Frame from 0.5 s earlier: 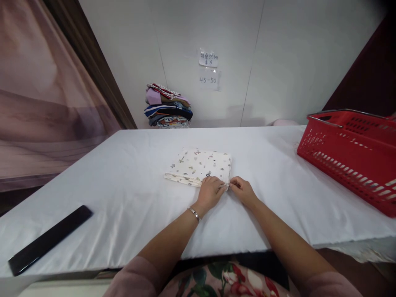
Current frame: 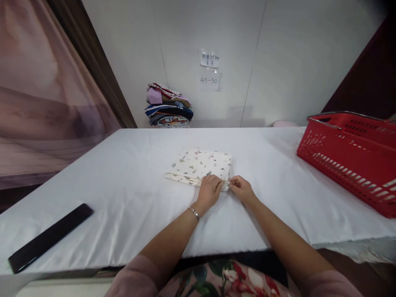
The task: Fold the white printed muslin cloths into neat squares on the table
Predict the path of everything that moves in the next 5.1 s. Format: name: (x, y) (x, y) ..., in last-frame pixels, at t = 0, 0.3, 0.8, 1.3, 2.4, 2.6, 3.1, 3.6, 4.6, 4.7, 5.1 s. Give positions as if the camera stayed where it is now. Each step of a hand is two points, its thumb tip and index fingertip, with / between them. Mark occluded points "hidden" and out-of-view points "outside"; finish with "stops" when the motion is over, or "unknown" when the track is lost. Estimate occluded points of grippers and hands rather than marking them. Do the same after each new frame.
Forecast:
left hand: (222, 183)/(223, 186) (226, 189)/(225, 187) (226, 187)/(224, 187) (223, 187)/(222, 190) (183, 178)/(189, 175) (185, 177)/(189, 175) (185, 178)/(191, 176) (185, 179)/(191, 173) (193, 179)/(193, 174) (192, 178)/(192, 176) (190, 177)/(192, 177)
right hand: (229, 185)/(230, 183) (230, 185)/(230, 183) (230, 185)/(231, 184) (229, 187)/(228, 178) (225, 191)/(221, 187) (221, 189)/(218, 187) (207, 182)/(206, 181) (212, 187)/(201, 177) (210, 176)/(207, 176) stops

